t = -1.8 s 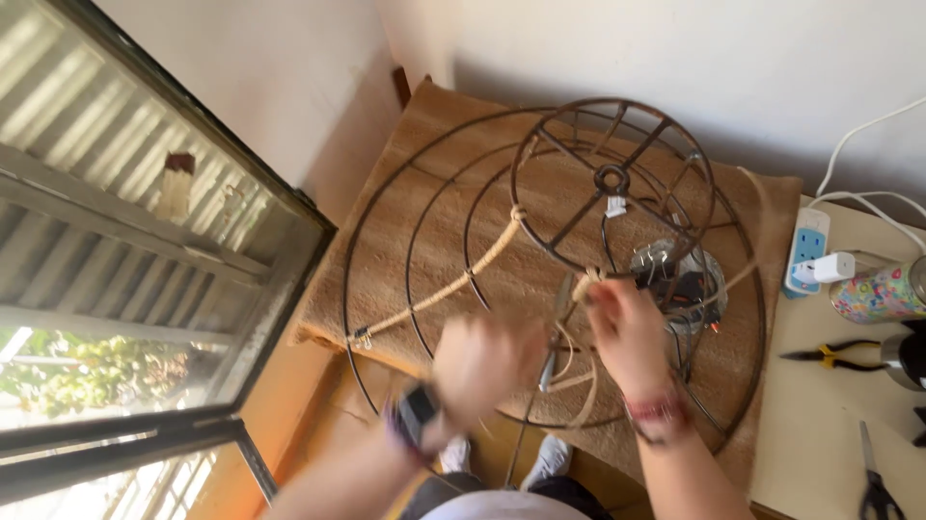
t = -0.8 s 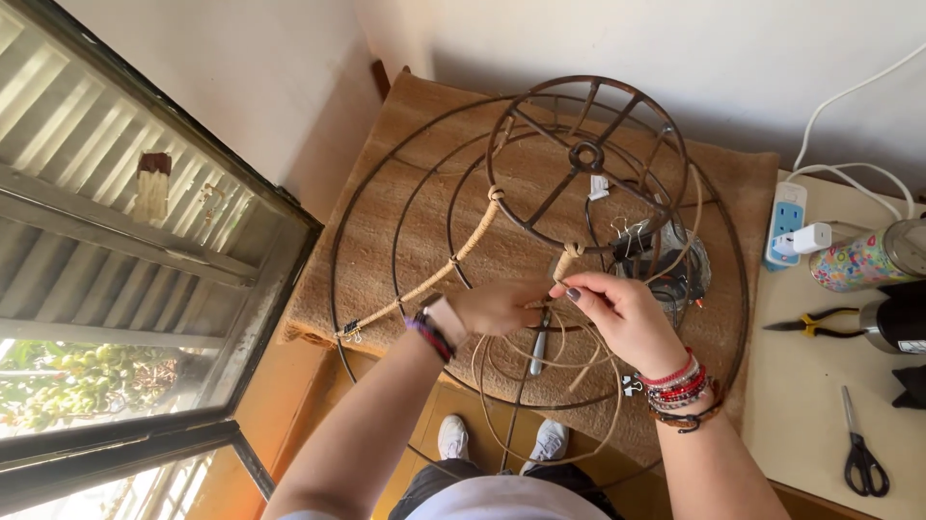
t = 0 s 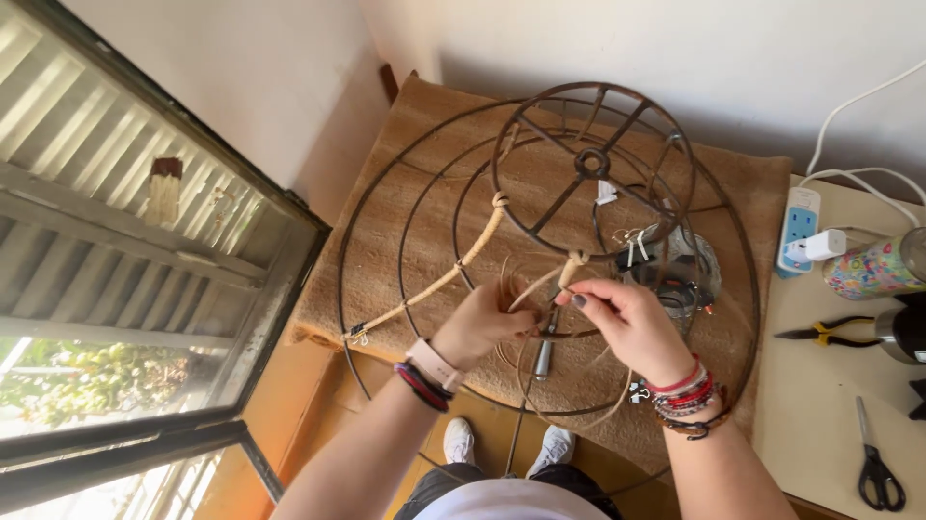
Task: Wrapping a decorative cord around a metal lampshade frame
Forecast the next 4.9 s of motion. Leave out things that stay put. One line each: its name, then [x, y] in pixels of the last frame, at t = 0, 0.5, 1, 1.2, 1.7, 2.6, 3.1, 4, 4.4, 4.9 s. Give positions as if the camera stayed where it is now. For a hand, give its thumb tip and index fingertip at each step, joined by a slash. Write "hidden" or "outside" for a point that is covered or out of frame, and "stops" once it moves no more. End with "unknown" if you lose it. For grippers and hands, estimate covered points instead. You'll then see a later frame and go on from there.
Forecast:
thin beige decorative cord: [557, 339] [528, 330] [540, 322] [569, 339] [569, 346] [569, 356] [533, 344] [558, 343] [546, 318] [526, 345]
left hand: [536, 322]/[537, 311] [491, 346]/[480, 362] [535, 386]/[548, 392] [541, 315]/[547, 257] [548, 283]/[553, 295] [542, 293]/[558, 268] [549, 413]/[554, 414] [566, 299]/[584, 258] [538, 343]/[531, 343] [428, 400]/[418, 420]
right hand: [575, 304]/[566, 298] [582, 304]/[561, 300] [605, 297]/[595, 290] [615, 283]/[610, 288] [609, 287]/[604, 293] [586, 264]/[584, 272] [582, 332]/[553, 310] [618, 274]/[611, 276] [591, 301]/[584, 288] [579, 309]/[561, 303]

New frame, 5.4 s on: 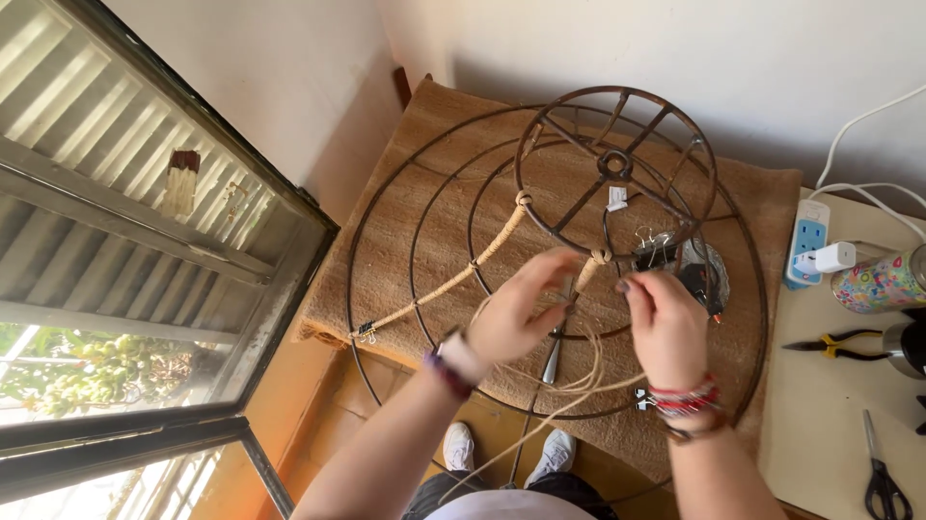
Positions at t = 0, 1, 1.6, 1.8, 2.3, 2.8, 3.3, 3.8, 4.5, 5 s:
thin beige decorative cord: [564, 347] [535, 342] [578, 332] [565, 329] [532, 338] [572, 351] [562, 353] [536, 353] [588, 339] [552, 366]
left hand: [562, 308]/[582, 263] [442, 386]/[419, 399] [566, 301]/[574, 287] [560, 375]/[559, 388] [427, 368]/[406, 398] [579, 304]/[591, 277] [577, 434]/[558, 432] [482, 393]/[471, 406] [564, 406]/[561, 410] [469, 428]/[473, 447]
right hand: [624, 284]/[615, 284] [593, 307]/[577, 312] [592, 280]/[594, 278] [593, 328]/[582, 310] [596, 309]/[575, 312] [592, 265]/[594, 275] [588, 331]/[565, 305] [597, 309]/[580, 310] [587, 338]/[568, 317] [597, 310]/[580, 307]

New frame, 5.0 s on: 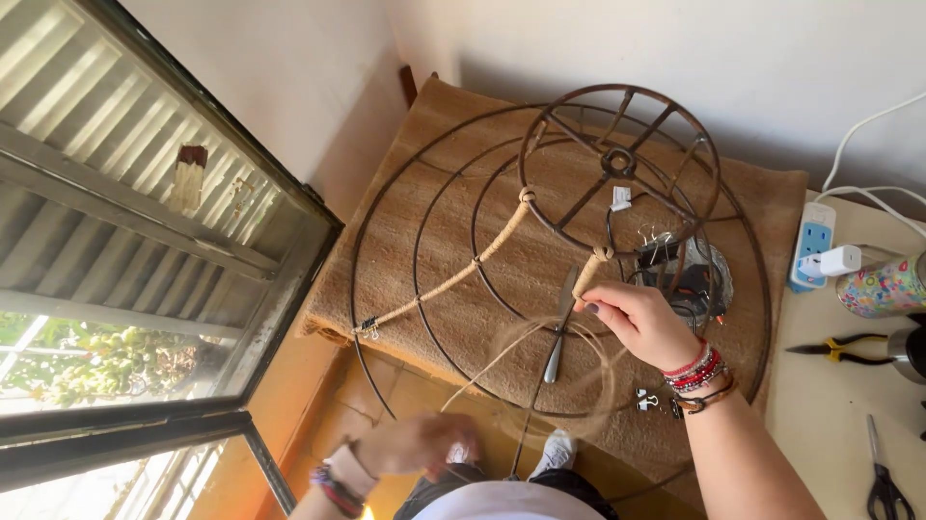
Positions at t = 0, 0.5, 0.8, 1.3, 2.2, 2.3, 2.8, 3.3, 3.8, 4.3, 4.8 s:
thin beige decorative cord: [550, 361] [596, 352] [570, 347] [551, 364] [547, 339] [538, 341] [567, 359] [572, 338] [558, 349] [578, 338] [540, 336]
left hand: [466, 421]/[471, 440] [564, 311]/[565, 288] [569, 396]/[567, 402] [504, 412]/[493, 423] [545, 472]/[536, 467] [502, 460]/[495, 464] [562, 303]/[591, 288] [586, 430]/[565, 436] [509, 389]/[495, 399] [549, 317]/[547, 325] [489, 419]/[464, 436]
right hand: [596, 305]/[579, 303] [588, 282]/[592, 270] [591, 332]/[563, 313] [593, 310]/[575, 313] [584, 323]/[562, 312] [589, 318]/[568, 316] [596, 285]/[591, 286] [579, 338]/[556, 312] [602, 312]/[585, 313] [595, 299]/[597, 285] [584, 317]/[573, 329]

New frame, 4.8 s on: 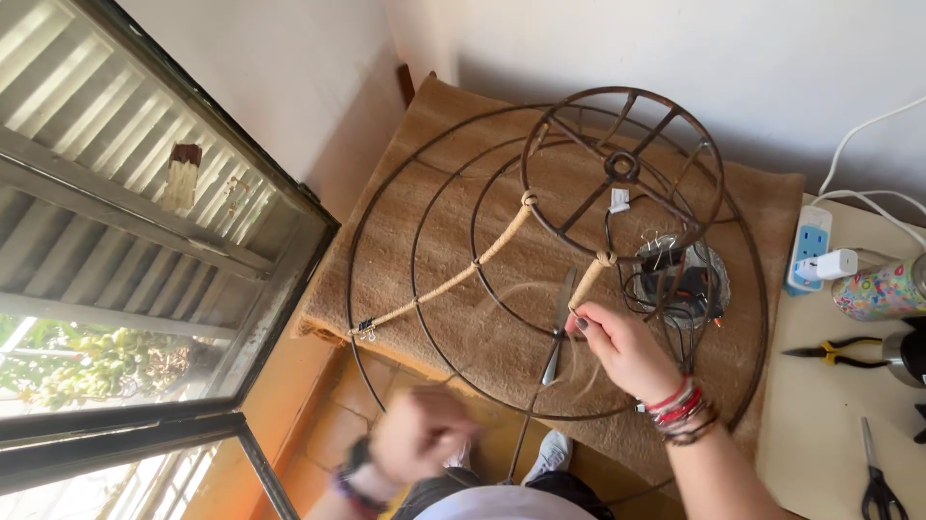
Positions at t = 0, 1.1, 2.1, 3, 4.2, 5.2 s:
thin beige decorative cord: [538, 339] [561, 350] [560, 351] [572, 333] [538, 351] [557, 347]
left hand: [488, 424]/[462, 441] [572, 442]/[550, 436] [545, 348]/[543, 351] [530, 337]/[547, 323] [455, 381]/[435, 399] [554, 374]/[553, 391]
right hand: [583, 320]/[571, 332] [578, 331]/[554, 314] [593, 315]/[590, 300] [613, 319]/[612, 315] [583, 328]/[563, 323] [587, 351]/[571, 334]

